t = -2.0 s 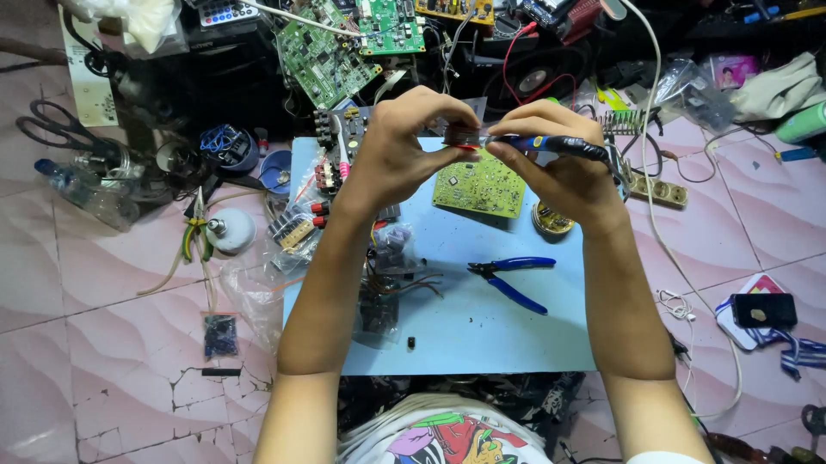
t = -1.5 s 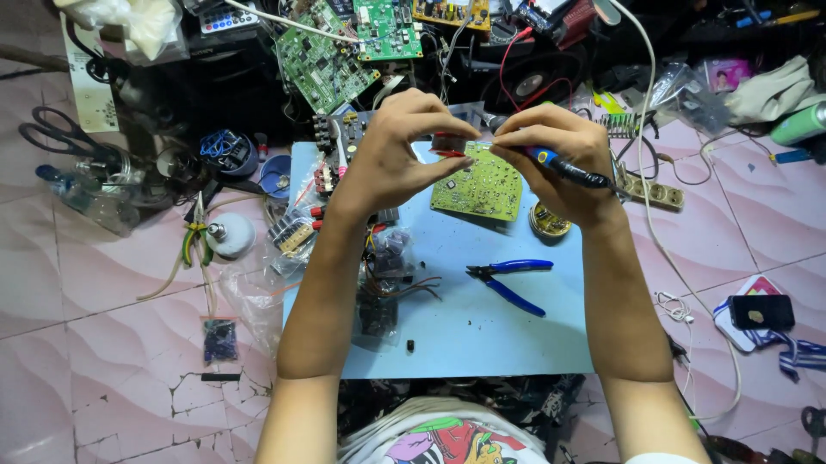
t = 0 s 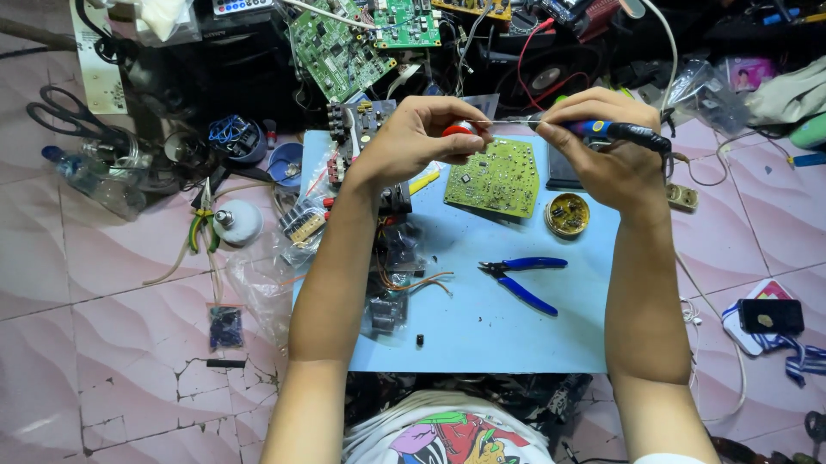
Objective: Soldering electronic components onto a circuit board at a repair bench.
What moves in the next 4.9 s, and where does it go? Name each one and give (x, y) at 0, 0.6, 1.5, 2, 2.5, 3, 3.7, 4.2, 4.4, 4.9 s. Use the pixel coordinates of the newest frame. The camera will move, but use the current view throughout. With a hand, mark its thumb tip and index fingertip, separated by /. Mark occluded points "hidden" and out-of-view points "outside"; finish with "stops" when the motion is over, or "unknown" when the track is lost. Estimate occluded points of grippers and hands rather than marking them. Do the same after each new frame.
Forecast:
blue soldering iron: (583, 129) (596, 103) (579, 97) (563, 115) (550, 113) (541, 118) stops
red solder wire spool: (460, 134) (422, 121) (380, 112) (391, 122) (404, 127) (405, 133) (414, 132) (422, 133) stops
left hand: (481, 143)/(492, 126) (454, 129)/(451, 128) (405, 117)/(402, 114) (418, 130)/(416, 129) (427, 135)/(425, 138) (426, 143)/(428, 146) (435, 136)/(432, 139) stops
right hand: (537, 125)/(542, 127) (563, 112)/(574, 90) (552, 102)/(578, 88) (536, 138)/(548, 108) (528, 127)/(535, 112) (519, 131)/(523, 119) stops

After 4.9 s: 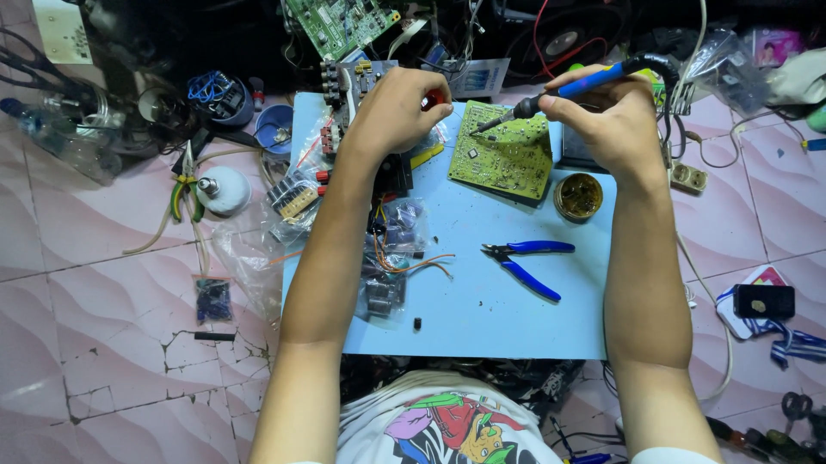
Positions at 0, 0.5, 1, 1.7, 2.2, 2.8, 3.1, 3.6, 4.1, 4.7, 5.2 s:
right hand: (543, 101)/(548, 90) (542, 102)/(548, 91) (540, 100)/(548, 89) (539, 98)/(546, 93) (541, 91)/(548, 91) (540, 93)/(549, 89) (539, 93)/(547, 91) (541, 86)/(547, 92) (547, 79)/(553, 88) (542, 84)/(550, 91) (536, 91)/(543, 94)

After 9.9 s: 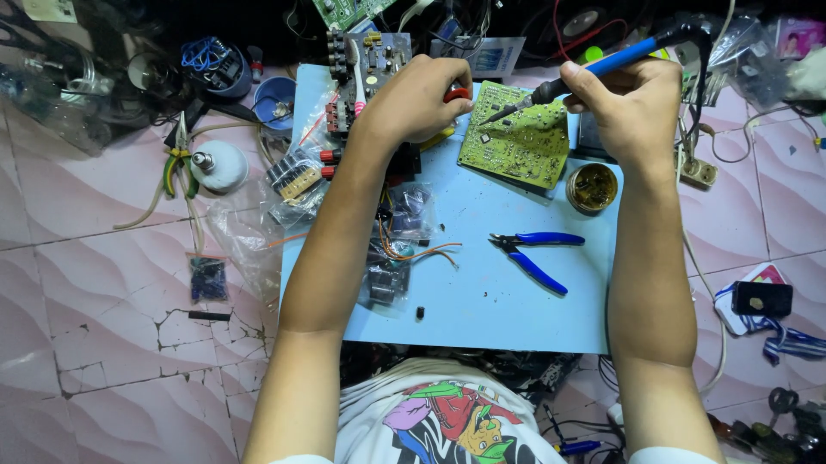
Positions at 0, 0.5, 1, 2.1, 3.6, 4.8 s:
blue soldering iron: (590, 71) (600, 67) (649, 63) (699, 102) (679, 75) (640, 61)
red solder wire spool: (457, 95) (450, 86) (439, 50) (447, 52) (470, 68) (446, 74)
left hand: (470, 105)/(463, 98) (463, 94)/(464, 85) (461, 60)/(455, 40) (467, 62)/(465, 39) (492, 100)/(490, 70) (453, 80)/(465, 50)
right hand: (564, 65)/(571, 78) (576, 59)/(581, 72) (627, 61)/(637, 55) (685, 89)/(688, 92) (632, 99)/(651, 68) (606, 72)/(610, 53)

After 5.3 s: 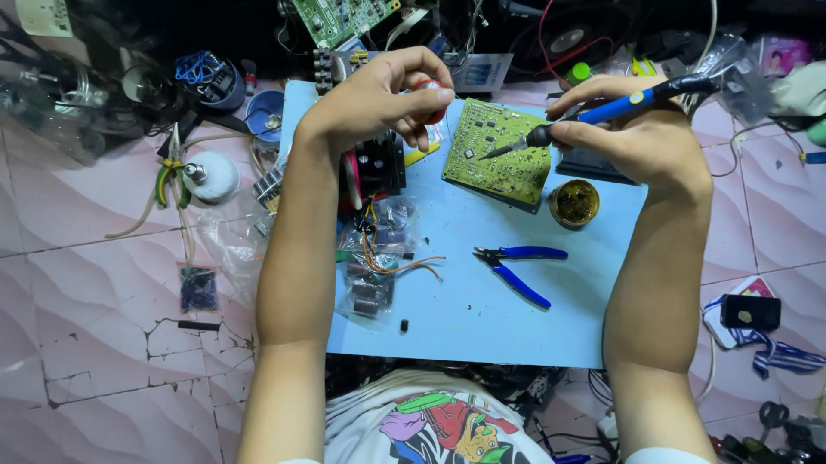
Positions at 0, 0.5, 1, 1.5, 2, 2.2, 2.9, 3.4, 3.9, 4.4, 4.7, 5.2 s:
blue soldering iron: (592, 117) (585, 121) (581, 124) (579, 123) (579, 123) (579, 120) (581, 125) (584, 123) (580, 123) stops
red solder wire spool: (429, 102) (447, 107) (456, 112) (462, 117) (455, 114) (447, 127) (449, 134) (443, 127) (448, 129) (449, 130) stops
left hand: (453, 97)/(448, 95) (464, 121)/(454, 115) (469, 121)/(479, 117) (483, 125)/(474, 128) (478, 121)/(452, 131) (472, 153)/(453, 155) (463, 147)/(458, 141) (454, 121)/(452, 116) (459, 120)/(456, 121) (456, 122)/(451, 113) (459, 123)/(451, 120) (461, 132)/(454, 126)
right hand: (554, 128)/(551, 110) (546, 139)/(548, 126) (543, 141)/(545, 129) (542, 136)/(549, 124) (542, 138)/(546, 126) (545, 137)/(549, 122) (544, 145)/(553, 123) (548, 140)/(551, 126) (544, 140)/(548, 128) stops

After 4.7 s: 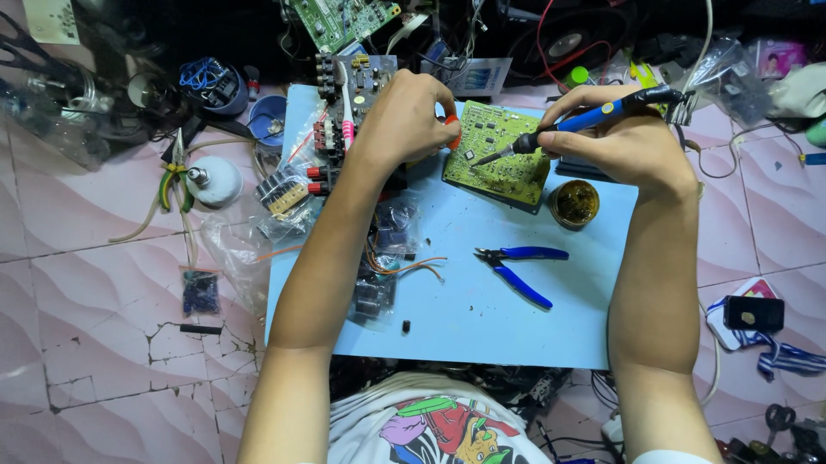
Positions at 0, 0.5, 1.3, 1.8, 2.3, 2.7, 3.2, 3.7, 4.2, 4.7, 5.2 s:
blue soldering iron: (574, 124) (574, 124) (572, 123) (573, 124) (573, 124) (572, 124) (572, 124) (568, 119) (562, 117) stops
left hand: (459, 124)/(451, 121) (461, 132)/(454, 127) (462, 135)/(452, 128) (461, 135)/(452, 130) stops
right hand: (540, 138)/(543, 129) (538, 138)/(541, 130) (538, 139)/(541, 131) (538, 140)/(541, 129) (538, 140)/(541, 129) (538, 141)/(541, 130) (537, 140)/(541, 131) (538, 126)/(546, 123) (529, 117)/(542, 124) stops

